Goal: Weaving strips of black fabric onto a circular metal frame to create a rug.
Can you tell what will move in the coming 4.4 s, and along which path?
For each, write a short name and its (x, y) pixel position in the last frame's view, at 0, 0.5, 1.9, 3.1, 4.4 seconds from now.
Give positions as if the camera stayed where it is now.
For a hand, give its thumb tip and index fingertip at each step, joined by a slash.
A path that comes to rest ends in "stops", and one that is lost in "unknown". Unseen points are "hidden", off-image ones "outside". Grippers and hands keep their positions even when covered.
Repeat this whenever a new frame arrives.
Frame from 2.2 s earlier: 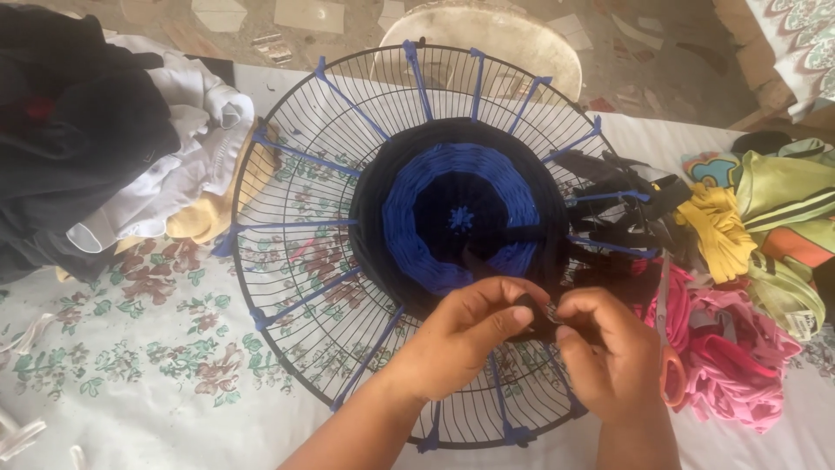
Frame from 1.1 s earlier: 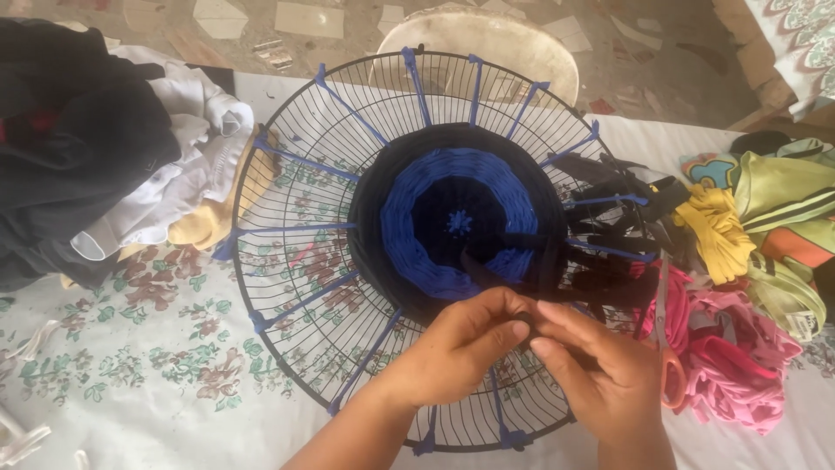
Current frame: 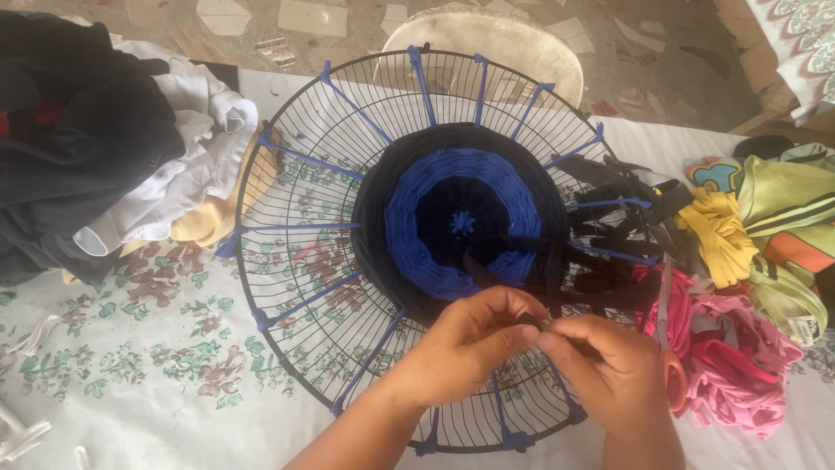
long black fabric strip: (531, 319) (535, 328) (528, 315) (516, 282) (474, 282)
left hand: (531, 332)/(541, 322) (531, 339)/(539, 329) (521, 327)/(522, 316) (456, 290)/(460, 304) (468, 225)/(479, 229)
right hand: (544, 339)/(549, 330) (554, 346)/(551, 340) (541, 332)/(550, 317) (559, 213)/(570, 240) (472, 224)/(485, 249)

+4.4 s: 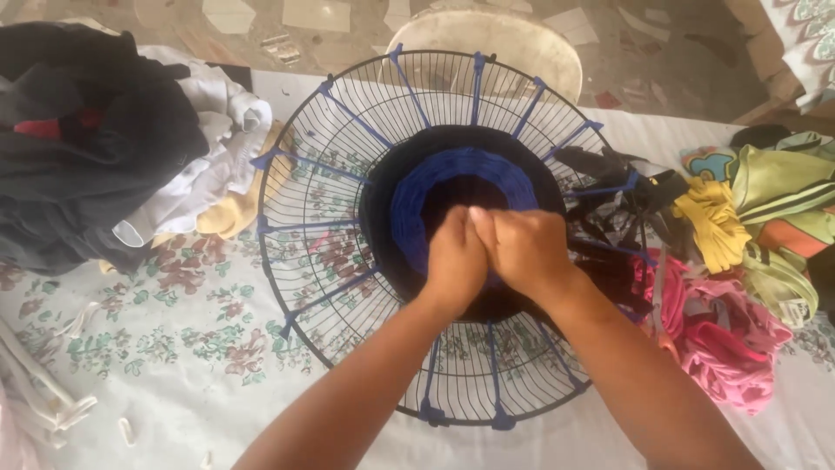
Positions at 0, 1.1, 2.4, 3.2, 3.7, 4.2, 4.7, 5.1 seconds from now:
long black fabric strip: (480, 268) (514, 243) (498, 252) (499, 251) (479, 260) (480, 265) (465, 272) (463, 273)
left hand: (474, 213)/(485, 217) (475, 258)/(470, 256) (459, 264)/(459, 267) (466, 265)/(463, 269) (470, 225)/(467, 240) (474, 244)/(468, 241) (461, 244)/(465, 244) (460, 247)/(465, 246)
right hand: (478, 211)/(490, 236) (566, 157)/(578, 186) (542, 185)/(550, 212) (541, 181)/(552, 207) (534, 228)/(521, 220) (512, 232)/(501, 222) (486, 256)/(475, 232) (475, 263)/(479, 247)

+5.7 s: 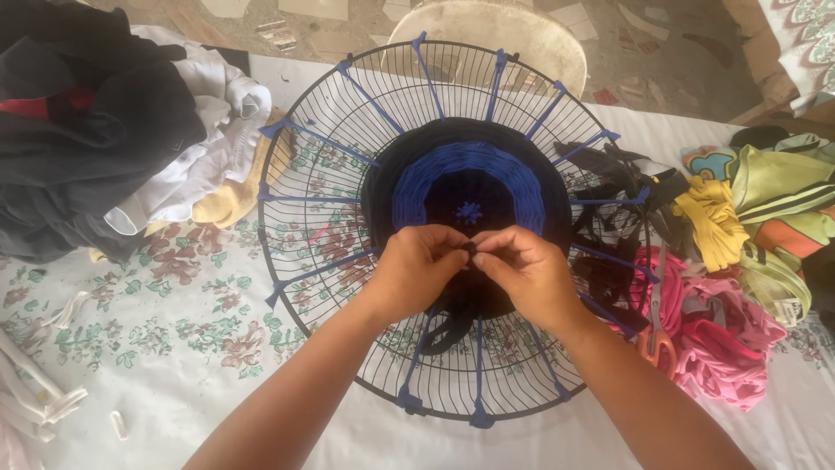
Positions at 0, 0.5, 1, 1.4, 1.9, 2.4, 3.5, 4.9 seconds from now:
long black fabric strip: (466, 274) (473, 276) (477, 279) (475, 285) (477, 274) (437, 221) (438, 218) (435, 211)
left hand: (462, 254)/(465, 246) (471, 244)/(472, 229) (479, 228)/(479, 234) (463, 186)/(450, 170) (442, 207)/(473, 157) (387, 142)/(396, 126) (429, 169)/(435, 164) (467, 236)/(466, 233)
right hand: (481, 259)/(478, 249) (490, 256)/(488, 247) (496, 248)/(495, 239) (500, 256)/(496, 251) (487, 270)/(483, 262) (484, 271)/(479, 265) (494, 261)/(487, 252) (488, 263)/(484, 253)

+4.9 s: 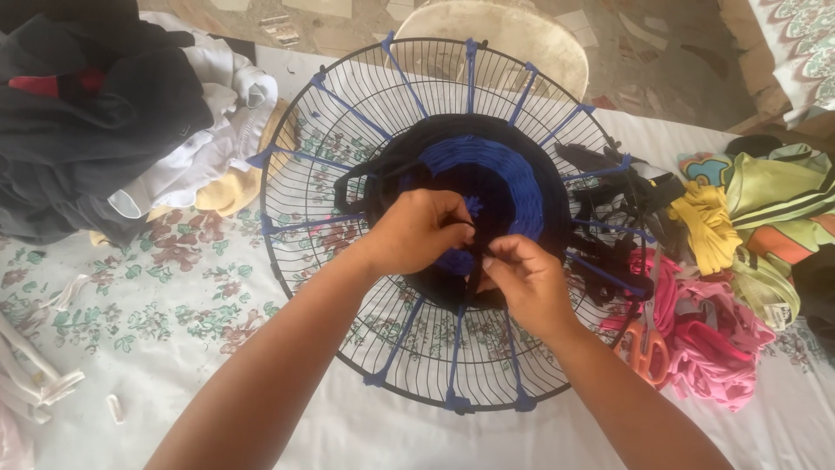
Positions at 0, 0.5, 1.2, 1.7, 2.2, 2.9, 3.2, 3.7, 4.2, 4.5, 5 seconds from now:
long black fabric strip: (437, 209) (414, 198) (446, 207) (446, 212) (458, 205) (463, 209) (466, 205) (462, 206) (497, 234) (495, 227) (467, 218)
left hand: (469, 235)/(468, 232) (482, 241)/(476, 233) (457, 203)/(455, 212) (433, 179)/(433, 186) (463, 189)/(458, 198) (456, 180)/(454, 190) (463, 176)/(463, 183) (463, 167)/(463, 176) (572, 232)/(580, 226) (540, 199)/(547, 185) (497, 171)/(508, 148)
right hand: (488, 262)/(484, 253) (472, 270)/(482, 255) (478, 266)/(486, 263) (485, 274)/(492, 270) (481, 233)/(476, 241) (468, 258)/(471, 266) (469, 255)/(472, 250) (447, 287)/(454, 292) (453, 221)/(440, 181) (478, 194)/(476, 183) (441, 202)/(434, 188)

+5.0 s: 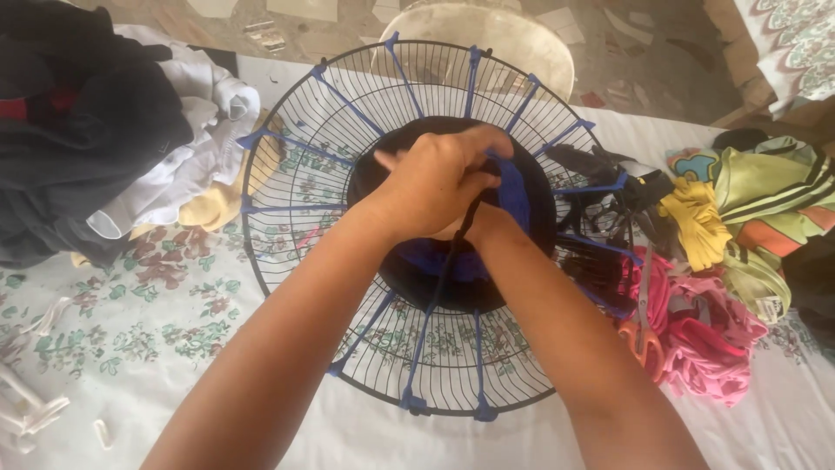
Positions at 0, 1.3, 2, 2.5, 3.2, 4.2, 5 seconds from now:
round wire frame with blue and black woven rug: (453, 209) (466, 214) (467, 211) (468, 212) (470, 218) stops
long black fabric strip: (466, 222) (543, 227) (496, 300) (470, 336) (464, 343) (561, 262) (555, 249)
left hand: (494, 176)/(505, 152) (471, 315)/(482, 315) (471, 323)/(489, 316) (444, 307)/(449, 304) (435, 323)/(434, 329) (422, 329)/(437, 329) (428, 321)/(460, 301)
right hand: (439, 207)/(432, 193) (539, 208)/(540, 183) (504, 307)/(494, 289) (501, 349)/(494, 336) (504, 395)/(483, 364) (615, 238)/(620, 219) (585, 272)/(584, 261)

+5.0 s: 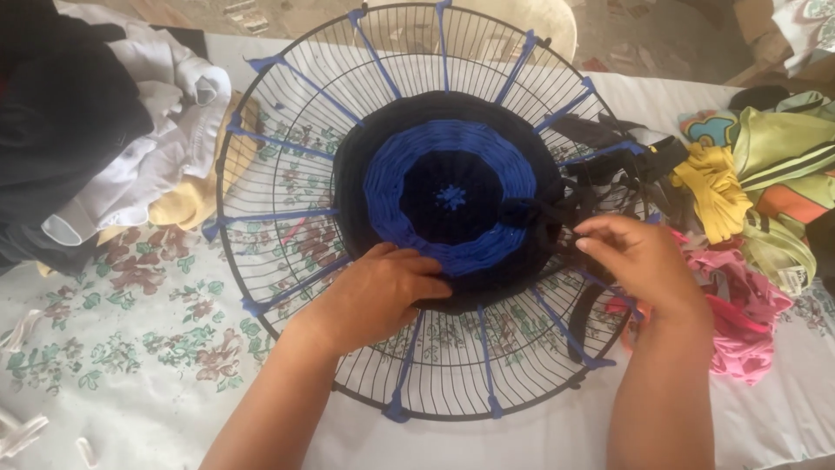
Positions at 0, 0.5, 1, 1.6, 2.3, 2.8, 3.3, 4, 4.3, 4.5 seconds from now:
long black fabric strip: (548, 225) (542, 228) (538, 249) (528, 246) (507, 263) (475, 288) (470, 291) (555, 248) (555, 227) (555, 221)
left hand: (415, 312)/(449, 288) (411, 312)/(451, 261) (382, 286)/(428, 257) (468, 306)/(473, 304) (453, 327)/(458, 329) (429, 329)/(422, 333) (424, 328)/(417, 334) (417, 296)/(456, 262) (414, 299)/(456, 265) (462, 330)/(491, 290)
right hand: (582, 247)/(580, 235) (513, 318)/(514, 305) (533, 285)/(538, 275) (532, 270)/(528, 243) (504, 277)/(509, 258) (507, 335)/(480, 311) (482, 341)/(497, 334) (584, 223)/(580, 214) (638, 167)/(649, 165) (605, 174)/(609, 153)

